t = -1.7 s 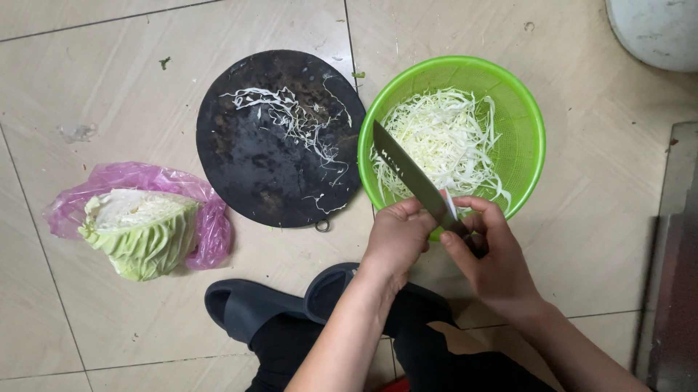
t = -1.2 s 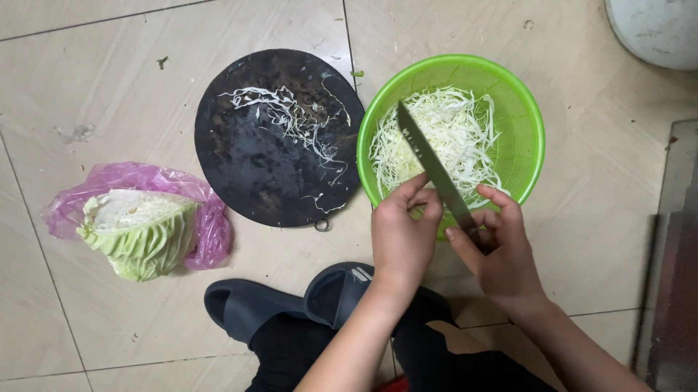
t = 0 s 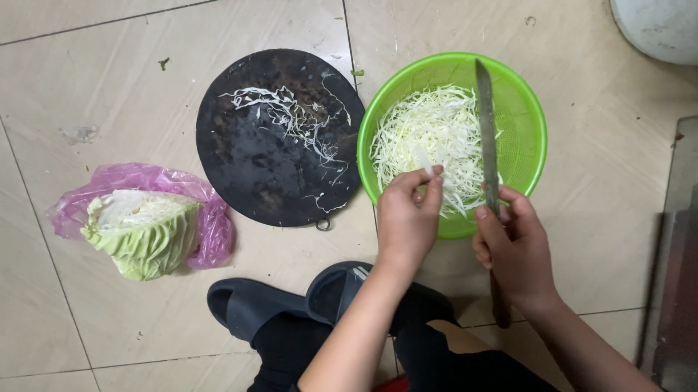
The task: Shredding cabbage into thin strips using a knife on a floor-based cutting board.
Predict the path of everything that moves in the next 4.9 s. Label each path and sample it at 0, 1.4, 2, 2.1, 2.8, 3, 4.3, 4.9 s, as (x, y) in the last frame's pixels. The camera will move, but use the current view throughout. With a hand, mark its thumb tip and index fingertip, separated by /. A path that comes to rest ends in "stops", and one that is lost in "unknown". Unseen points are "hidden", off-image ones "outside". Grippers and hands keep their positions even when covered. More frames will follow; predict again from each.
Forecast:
long kitchen knife: (491, 191) (440, 209) (426, 213) (424, 212) (430, 205) (432, 203) (449, 201) (425, 210)
small white cabbage leaf piece: (425, 164) (420, 192) (421, 187) (421, 187) (435, 192) (439, 193) (432, 195) (426, 195)
left hand: (437, 183)/(440, 173) (411, 200)/(411, 187) (413, 207)/(421, 192) (413, 203)/(421, 192) (426, 218)/(434, 207) (431, 222)/(436, 208) (431, 211)/(407, 187) (429, 201)/(430, 191)
right hand: (485, 211)/(489, 188) (455, 231)/(435, 205) (438, 249)/(431, 205) (436, 251)/(431, 204) (440, 245)/(438, 207) (443, 243)/(441, 205) (460, 225)/(460, 186) (437, 241)/(436, 200)

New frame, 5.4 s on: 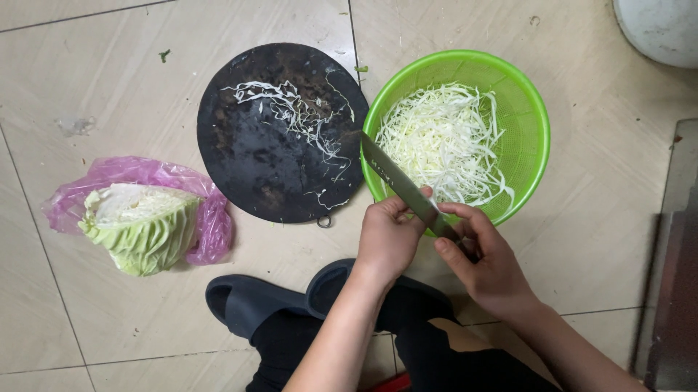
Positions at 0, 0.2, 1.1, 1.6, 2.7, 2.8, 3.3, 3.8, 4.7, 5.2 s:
long kitchen knife: (428, 211) (428, 209) (432, 209) (438, 206) (448, 209) (451, 209) (511, 189) (500, 193) (466, 209) (500, 196)
small white cabbage leaf piece: (431, 199) (429, 202) (438, 198) (440, 205) (441, 209) (441, 205) hidden hidden hidden hidden
thin white cabbage strip: hidden hidden hidden hidden hidden hidden hidden hidden (443, 200) (424, 189)
left hand: (433, 213)/(437, 200) (436, 215)/(434, 202) (433, 221)/(439, 211) (440, 223)/(438, 206) (443, 230)/(440, 206) (441, 234)/(437, 206) (426, 173)/(425, 168) (437, 168)/(426, 153) (433, 211)/(441, 198) (414, 192)/(417, 182)
right hand: (440, 242)/(439, 208) (441, 242)/(441, 208) (442, 241)/(443, 205) (453, 232)/(446, 205) (463, 227)/(451, 208) (466, 223)/(454, 207) (527, 195)/(498, 189) (516, 191)/(483, 191) (493, 202)/(464, 245) (521, 192)/(476, 185)

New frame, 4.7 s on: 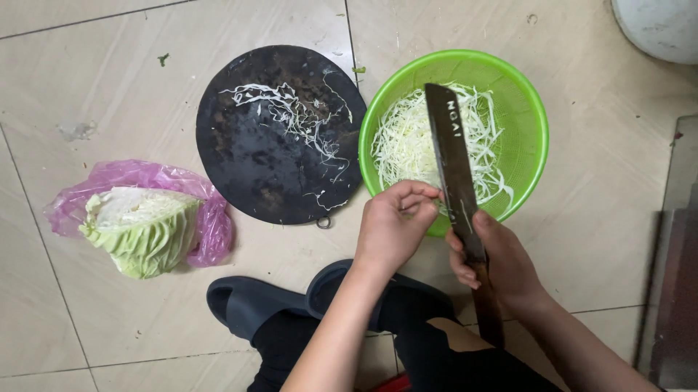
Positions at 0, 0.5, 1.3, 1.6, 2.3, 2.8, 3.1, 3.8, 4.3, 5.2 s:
long kitchen knife: (462, 209) (497, 196) (430, 210) (428, 210) (435, 203) (448, 201) (424, 213) (426, 213) (441, 203) (515, 184)
thin white cabbage strip: (440, 200) (420, 189) (424, 181) (425, 184) (441, 192) (439, 193) (425, 190) (430, 199) (452, 199) hidden
left hand: (430, 212)/(438, 198) (411, 192)/(414, 182) (411, 195)/(420, 191) (413, 201)/(423, 193) (432, 208)/(443, 196) (439, 209)/(431, 186) (415, 195)/(420, 185) (421, 207)/(428, 198) (439, 224)/(438, 211) (440, 192)/(445, 193)
right hand: (489, 202)/(461, 245) (517, 192)/(472, 185) (442, 252)/(437, 204) (441, 251)/(435, 206) (445, 245)/(444, 199) (460, 228)/(457, 190) (439, 257)/(435, 204) (438, 254)/(434, 207) (453, 234)/(463, 188) (525, 191)/(508, 177)

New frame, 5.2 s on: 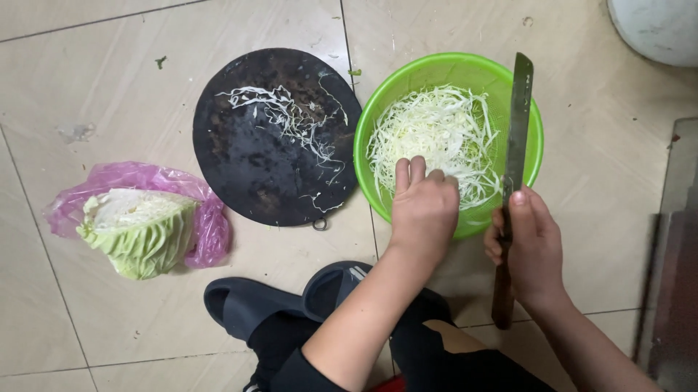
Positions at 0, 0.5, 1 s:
left hand: (437, 193)/(443, 194) (444, 165)/(451, 163) (440, 171)/(435, 166)
right hand: (522, 192)/(506, 178) (519, 192)/(495, 188) (510, 192)/(488, 187)

